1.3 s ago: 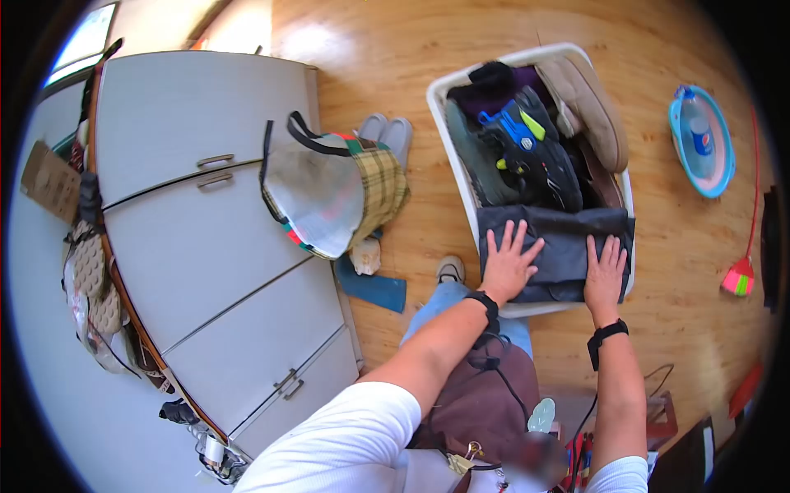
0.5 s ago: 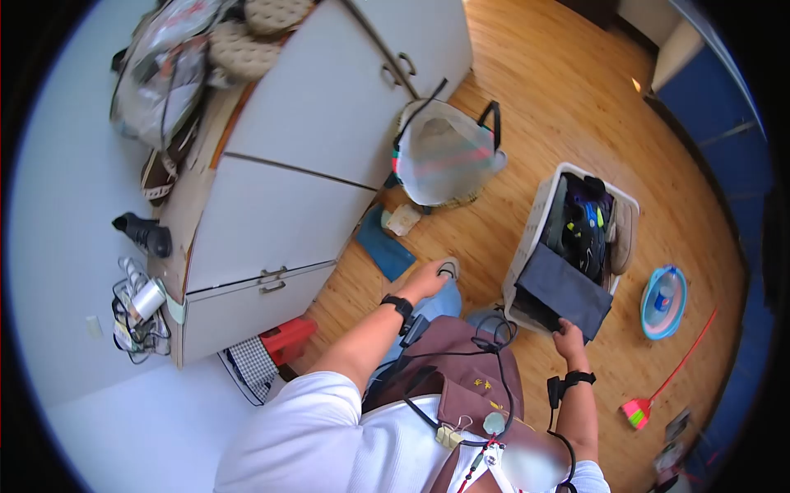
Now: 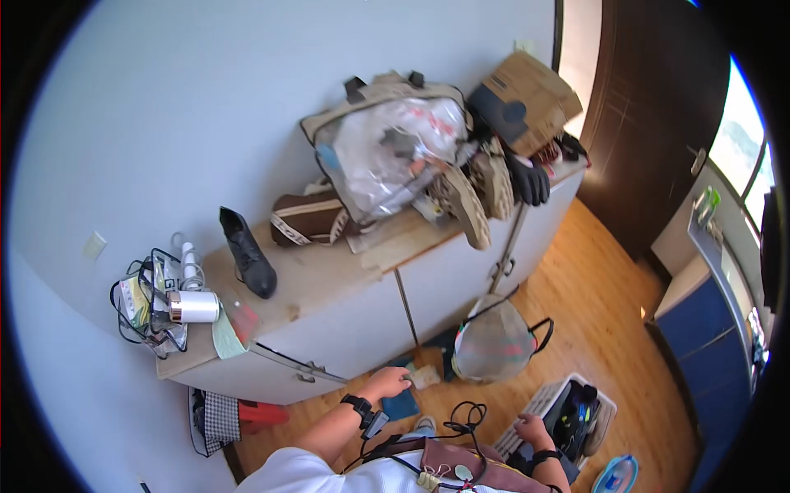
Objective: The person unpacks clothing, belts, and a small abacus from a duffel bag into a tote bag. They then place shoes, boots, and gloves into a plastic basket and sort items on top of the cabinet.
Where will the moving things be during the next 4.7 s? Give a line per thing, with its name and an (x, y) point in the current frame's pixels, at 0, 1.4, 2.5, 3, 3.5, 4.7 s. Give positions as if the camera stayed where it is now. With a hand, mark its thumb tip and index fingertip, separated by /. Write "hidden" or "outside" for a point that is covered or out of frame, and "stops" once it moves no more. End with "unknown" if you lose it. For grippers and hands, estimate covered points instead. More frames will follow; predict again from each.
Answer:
beige duffel bag: (389, 145) (387, 145) (345, 183) (346, 178) (358, 177) (348, 173)
left hand: (410, 383)/(409, 373) (335, 154)/(334, 157) (273, 255)/(261, 232) (260, 253)/(249, 217) (297, 191)/(276, 156) (231, 188)/(238, 168)
right hand: (517, 426)/(520, 416) (454, 124)/(440, 115) (422, 140)/(413, 143) (431, 121)/(435, 119) (405, 115)/(402, 111) (461, 127)/(442, 121)

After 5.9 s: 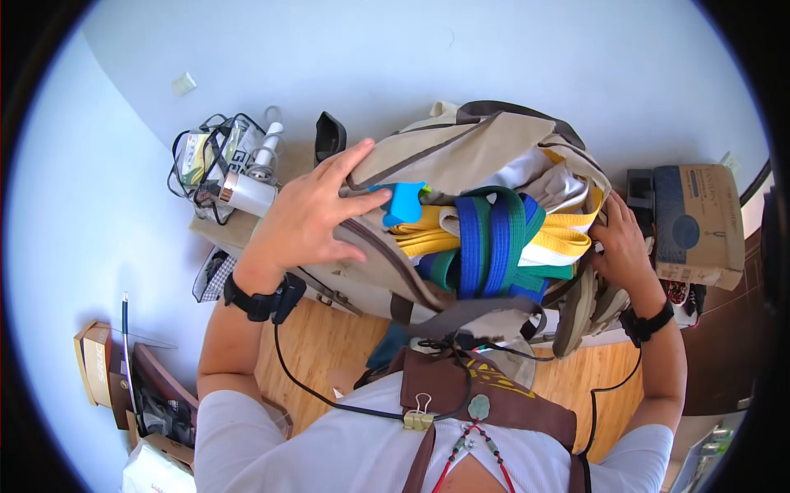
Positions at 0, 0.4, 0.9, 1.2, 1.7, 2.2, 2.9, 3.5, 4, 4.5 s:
beige duffel bag: (469, 216) (470, 181) (444, 203) (458, 224) (485, 219) (289, 263) (137, 392) (83, 401) (123, 435) (118, 443)
bundle of colored martial arts belts: (494, 243) (494, 243) (494, 243) (494, 243) (494, 243) (494, 243) (494, 243) (494, 243) (494, 243) (122, 447)
left hand: (366, 242)/(385, 196) (307, 180)/(296, 169) (291, 222)/(266, 173) (318, 248)/(340, 235) (346, 221)/(370, 212) (225, 299)/(244, 285) (147, 452)/(146, 439) (100, 462)/(96, 451) (125, 475)/(127, 471) (116, 471)/(114, 482)
right hand: (599, 250)/(597, 231) (624, 201)/(630, 197) (615, 224)/(620, 220) (608, 236)/(616, 230) (635, 204)/(632, 180) (549, 198)/(573, 119) (107, 334)/(103, 324) (53, 349)/(50, 345) (121, 397)/(118, 394) (130, 438)/(113, 437)

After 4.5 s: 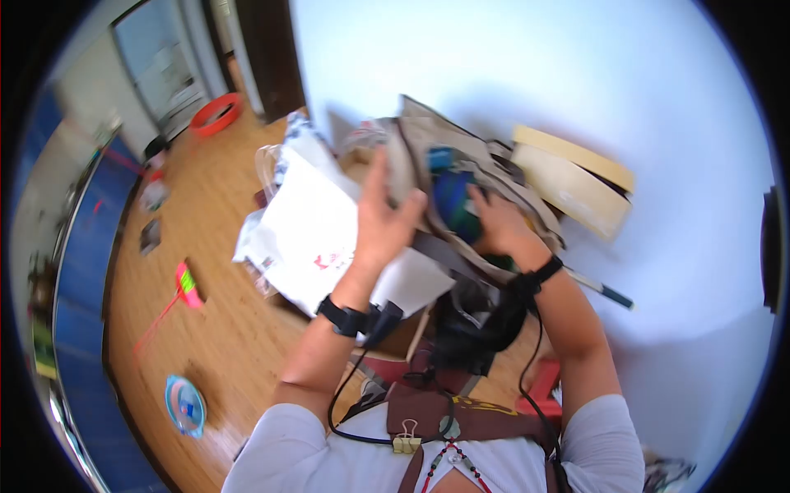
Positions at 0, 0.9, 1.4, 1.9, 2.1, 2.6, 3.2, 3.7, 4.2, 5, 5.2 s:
bundle of colored martial arts belts: (457, 203) (648, 136) (465, 234) (317, 277) (329, 279) (340, 269) (337, 245) (389, 291) (374, 343) hidden hidden
folded white uniform pants: hidden (486, 212) (486, 212) (486, 212) (473, 198) (482, 204) (584, 163) (398, 236) (462, 355) outside outside
left hand: (417, 196)/(380, 151) (268, 292)/(268, 285) (428, 291)/(442, 243) (287, 322)/(298, 290) (303, 326)/(312, 297) (302, 307)/(318, 274) (292, 289)/(333, 255) (361, 313)/(407, 292) (376, 372)/(391, 345) unknown
right hand: (475, 251)/(477, 189) (642, 207)/(648, 182) (464, 350)/(535, 265) (499, 249)/(502, 190) (485, 219)/(493, 160) (488, 204)/(491, 191) (649, 12)/(648, 11) (490, 64)/(484, 66) (468, 362)/(461, 336) outside outside

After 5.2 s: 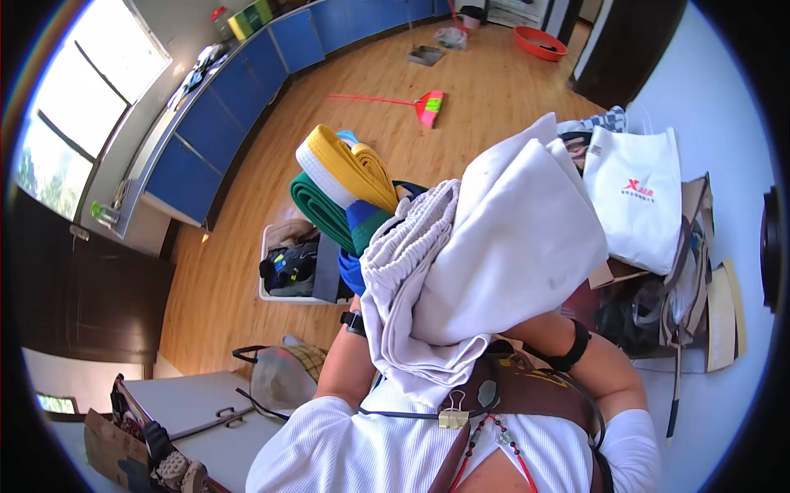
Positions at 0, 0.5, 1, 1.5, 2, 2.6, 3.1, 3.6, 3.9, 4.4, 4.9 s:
bundle of colored martial arts belts: hidden hidden hidden hidden hidden (284, 420) (296, 404) (298, 397) (292, 389) (296, 386) (283, 377)
folded white uniform pants: (481, 259) (386, 228) (387, 272) (331, 262) (288, 412) (277, 386) (272, 385) (297, 373) (294, 369) (294, 369) hidden
plaid tote bag: (288, 376) (288, 376) (288, 376) (288, 376) (288, 376) (288, 376) (288, 376) (288, 376) (277, 386) (263, 379) (278, 376)
right hand: (457, 278)/(447, 244) (398, 256)/(383, 225) (368, 240)/(348, 221) (340, 237)/(319, 224) (330, 393)/(272, 382) (284, 387)/(282, 382) (264, 390)/(257, 388) (307, 363)/(311, 361) (319, 371)/(319, 368) (299, 363)/(298, 363) (299, 346)/(301, 345)

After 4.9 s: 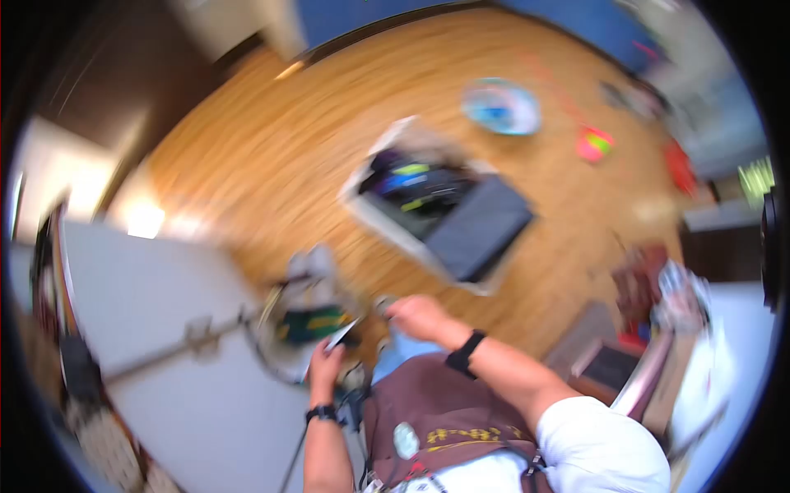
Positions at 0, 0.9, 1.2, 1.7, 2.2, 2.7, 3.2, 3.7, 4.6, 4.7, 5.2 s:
green and blue abacus: hidden (700, 427) (698, 419) (699, 457) (693, 457) (693, 424) (695, 414) (698, 406) (687, 457) (686, 458) (678, 455)
white uniform jacket with red lettering: hidden hidden hidden hidden hidden hidden hidden (672, 461) (686, 457) (694, 460) hidden
left hand: (338, 349)/(330, 340) (671, 377)/(668, 368) (682, 400)/(681, 393) (706, 431)/(706, 430) (702, 450)/(697, 443) (710, 409)/(702, 405) (710, 401)/(703, 396) (712, 393)/(706, 388) (694, 451)/(691, 449) (691, 453)/(688, 451) (694, 444)/(689, 442)
right hand: (395, 320)/(397, 319) (680, 444)/(684, 442) (687, 426)/(698, 420) (689, 471)/(691, 466) (678, 476)/(679, 466) (680, 468)/(681, 466) (656, 451)/(670, 445) (672, 463)/(676, 458) (679, 471)/(682, 467) unknown

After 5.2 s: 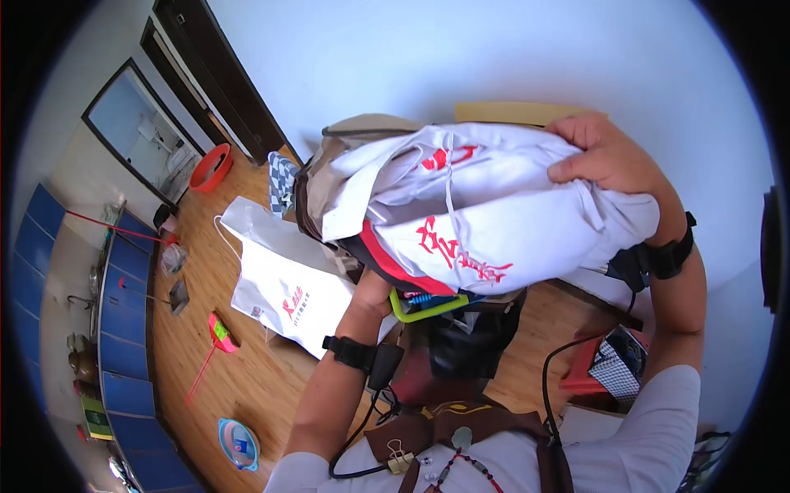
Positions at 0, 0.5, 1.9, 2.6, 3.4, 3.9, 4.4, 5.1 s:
green and blue abacus: (432, 303) (445, 372) outside outside outside outside outside outside
white uniform jacket with red lettering: (481, 210) (473, 324) hidden hidden outside outside outside outside
left hand: (404, 251)/(412, 240) (434, 293)/(440, 270) outside outside outside outside outside outside
right hand: (555, 173)/(535, 154) (614, 423)/(616, 393) outside outside outside outside outside outside

